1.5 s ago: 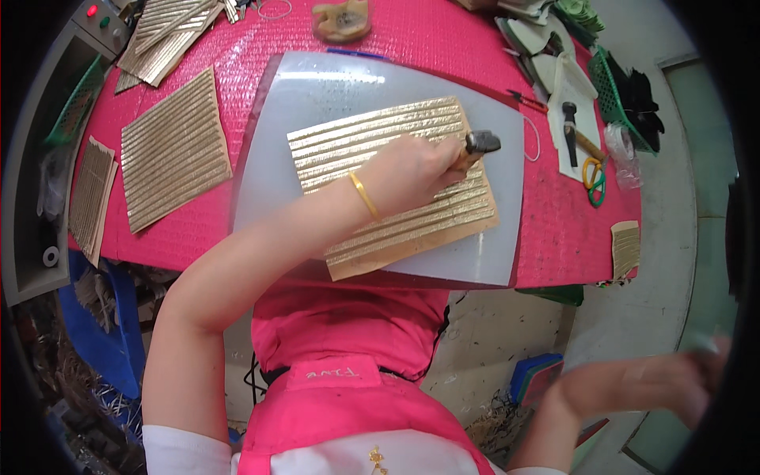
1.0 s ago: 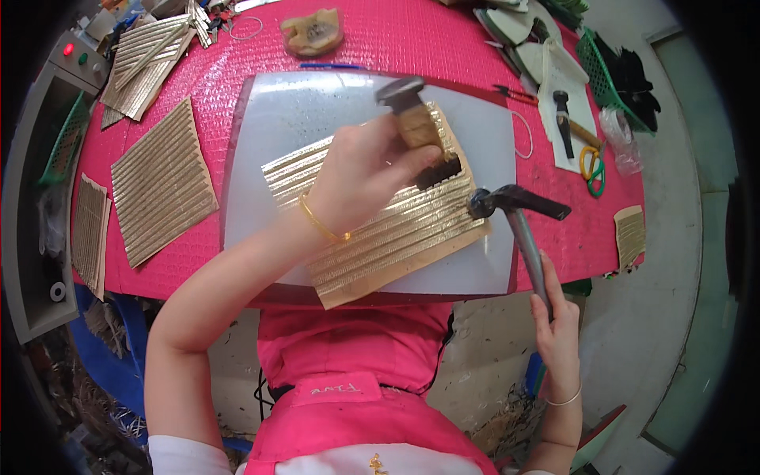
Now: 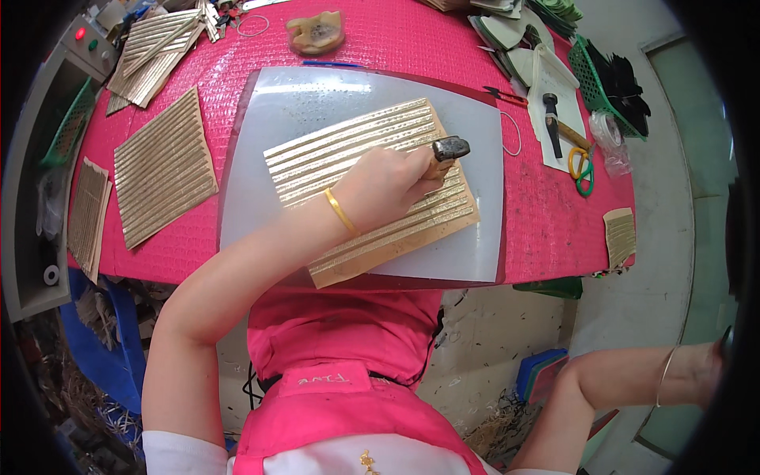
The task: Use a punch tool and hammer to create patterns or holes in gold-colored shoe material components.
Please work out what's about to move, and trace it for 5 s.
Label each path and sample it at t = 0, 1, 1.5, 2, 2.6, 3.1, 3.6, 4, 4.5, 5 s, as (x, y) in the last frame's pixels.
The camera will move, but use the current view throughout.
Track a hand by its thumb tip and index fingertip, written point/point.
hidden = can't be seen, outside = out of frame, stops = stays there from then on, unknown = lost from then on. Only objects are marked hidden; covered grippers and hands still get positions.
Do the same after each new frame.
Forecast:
tape-wrapped metal punch tool: (442, 160) (422, 163) (431, 169) (441, 182) (383, 131) (423, 142) (430, 160) (443, 169) (453, 184) (417, 138)
hammer with gray metal handle: (507, 220) (509, 225) (509, 225) (546, 206) (500, 233) (503, 246) (502, 244) (507, 241) (554, 196) (499, 239)
left hand: (435, 183)/(422, 171) (428, 188)/(411, 177) (429, 196)/(413, 181) (435, 203)/(422, 191) (396, 141)/(391, 136) (425, 164)/(414, 152) (434, 184)/(410, 172) (437, 195)/(414, 182) (436, 196)/(429, 181) (435, 174)/(418, 165)

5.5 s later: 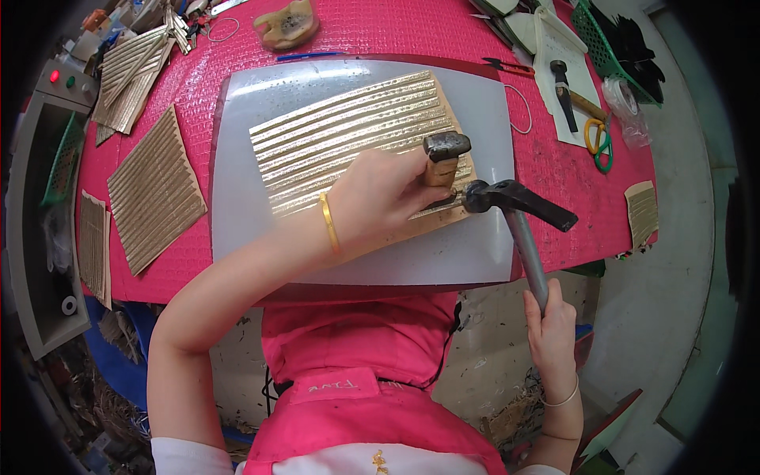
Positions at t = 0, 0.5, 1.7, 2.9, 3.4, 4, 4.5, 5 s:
tape-wrapped metal punch tool: (442, 167) (448, 179) (209, 232) (273, 303) (315, 298) (319, 309) (300, 286) (322, 268)
hammer with gray metal handle: (521, 234) (726, 260) (563, 237) (555, 237) stops
gold ribbed sheet: (361, 169) (361, 169) (361, 169) (603, 262) (642, 219) (647, 212) (635, 211) (700, 252)
gold ribbed sheet with tan border: hidden hidden hidden (611, 270) (632, 232) (643, 208) stops
left hand: (444, 195)/(415, 186) (440, 205)/(423, 191) (213, 236)/(216, 222) (281, 314)/(290, 301) (323, 312)/(334, 308) (335, 323)/(342, 314) (311, 298)/(316, 286) (328, 281)/(335, 277)
right hand: (525, 294)/(540, 299) (678, 339)/(685, 304) (576, 263)/(579, 235) (634, 306)/(636, 306) (645, 239)/(643, 238) (651, 220)/(651, 217) (633, 238)/(636, 236) (712, 242)/(711, 235)

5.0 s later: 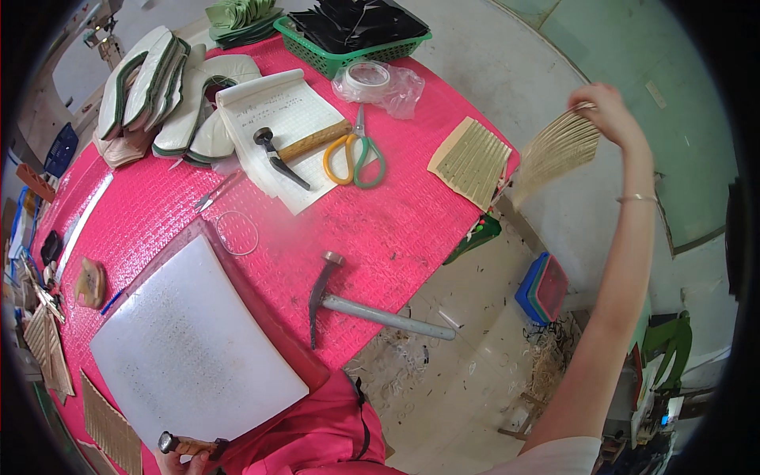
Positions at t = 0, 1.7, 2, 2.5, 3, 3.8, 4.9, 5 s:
tape-wrapped metal punch tool: (191, 446) outside outside (103, 421) (91, 258) (125, 262) (136, 270) (139, 261)
hammer with gray metal handle: (362, 312) (362, 312) (362, 312) (362, 312) (362, 312) (390, 285) (158, 185) hidden
gold ribbed sheet: (558, 152) (111, 473) stops
gold ribbed sheet: (112, 424) (111, 431) (87, 452) (185, 387) (172, 366) stops
left hand: (200, 452)/(202, 448) outside outside (112, 426)/(106, 417) (94, 261)/(89, 261) (130, 270)/(131, 269) (145, 285)/(134, 284) (146, 280)/(135, 278)
right hand: (577, 109)/(570, 103) (82, 389)/(76, 380) (88, 408)/(57, 374) (203, 389)/(165, 353) (198, 358)/(161, 321) (427, 317)/(426, 294) (213, 283)/(217, 233) (98, 238)/(123, 190)

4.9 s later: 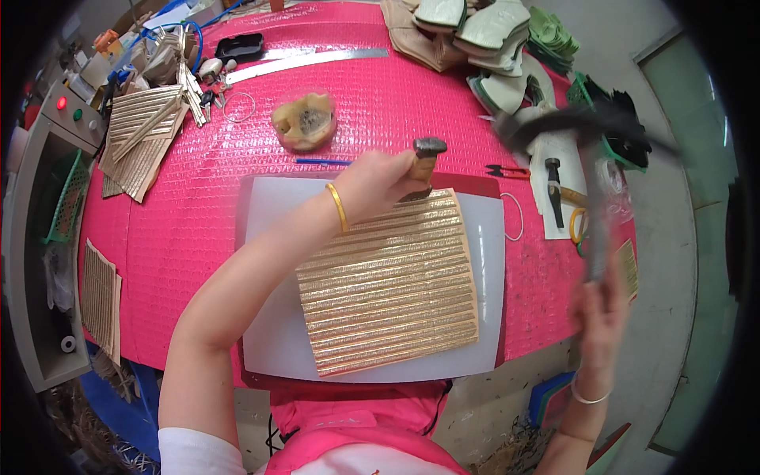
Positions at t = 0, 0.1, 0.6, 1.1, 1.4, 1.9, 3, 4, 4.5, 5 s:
tape-wrapped metal punch tool: (423, 166) (444, 166) (451, 175) (434, 168) (438, 171) (453, 176) (438, 182) (427, 168) (443, 195) (440, 197)
hammer with gray metal handle: (595, 184) (724, 291) (513, 225) (504, 242) (506, 241) (707, 336) (511, 246) (508, 256) (514, 255) (550, 215)
left hand: (422, 188)/(404, 173) (433, 187)/(417, 172) (439, 194)/(429, 178) (433, 190)/(423, 176) (435, 194)/(423, 182) (444, 196)/(430, 180) (435, 203)/(425, 189) (435, 191)/(416, 185) (437, 218)/(424, 207) (440, 227)/(431, 211)
right hand: (601, 289)/(601, 254) (694, 295)/(678, 254) (543, 298)/(549, 253) (520, 305)/(529, 263) (522, 308)/(529, 264) (697, 318)/(692, 300) (530, 307)/(539, 264) (525, 317)/(532, 273) (530, 318)/(540, 275) (617, 328)/(620, 289)

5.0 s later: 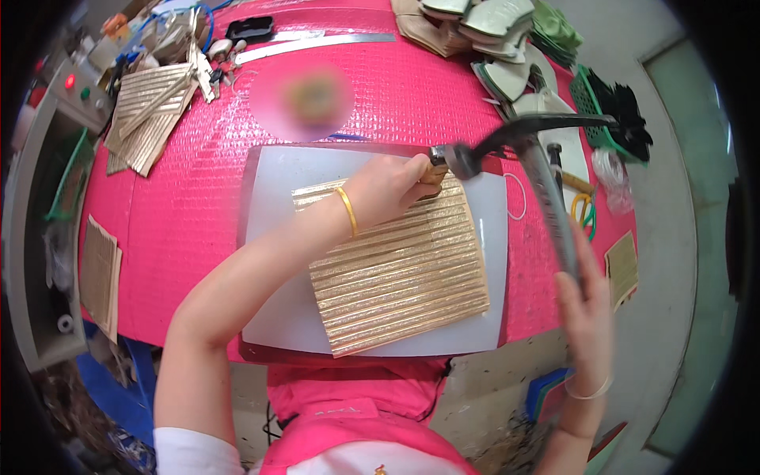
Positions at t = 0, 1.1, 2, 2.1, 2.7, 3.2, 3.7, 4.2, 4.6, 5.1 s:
tape-wrapped metal punch tool: (436, 170) (437, 179) (429, 157) (435, 178) (441, 189) (446, 202) (436, 193) (441, 197) (452, 203) (453, 199)
hammer with gray metal handle: (543, 184) (525, 235) (513, 242) (512, 244) (537, 238) (567, 230) (516, 253) (519, 250) (697, 349) (517, 260)
left hand: (435, 199)/(427, 183) (436, 201)/(419, 189) (437, 185)/(426, 172) (434, 197)/(428, 182) (439, 213)/(418, 203) (435, 217)/(423, 202) (438, 213)/(429, 202) (442, 218)/(424, 209) (446, 227)/(428, 213) (451, 225)/(438, 211)
right hand: (616, 298)/(616, 258) (548, 302)/(558, 260) (530, 305)/(537, 261) (529, 306)/(536, 263) (560, 306)/(572, 264) (575, 298)/(584, 247) (534, 314)/(539, 273) (535, 311)/(543, 271) (643, 335)/(651, 305) (538, 323)/(544, 282)

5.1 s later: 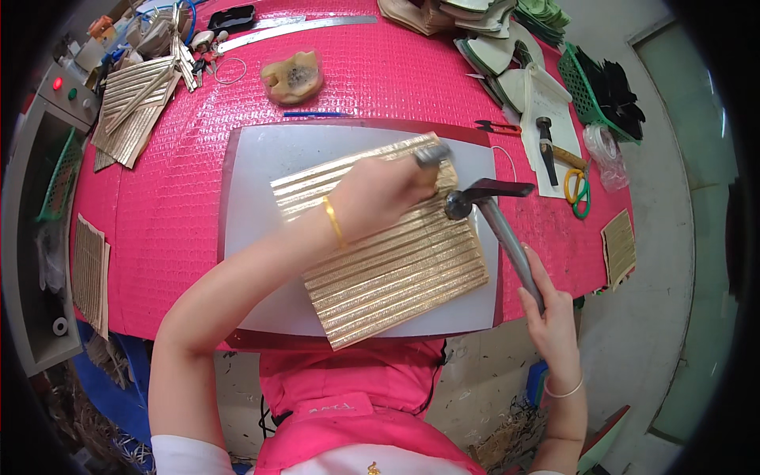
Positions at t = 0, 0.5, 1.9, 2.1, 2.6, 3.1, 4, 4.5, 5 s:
tape-wrapped metal punch tool: (427, 166) (419, 172) (412, 180) (421, 183) (433, 191) (444, 199) (441, 203) (447, 210) (424, 202)
hammer with gray metal handle: (500, 228) (500, 227) (496, 241) (498, 240) (699, 324) (502, 240) (685, 307) (517, 257) (504, 257)
left hand: (427, 192)/(412, 180) (422, 195)/(403, 183) (419, 201)/(403, 192) (427, 205)/(408, 194) (428, 217)/(408, 206) (433, 221)/(420, 207) (431, 227)/(411, 218) (437, 234)/(426, 216) (434, 226)/(415, 214)

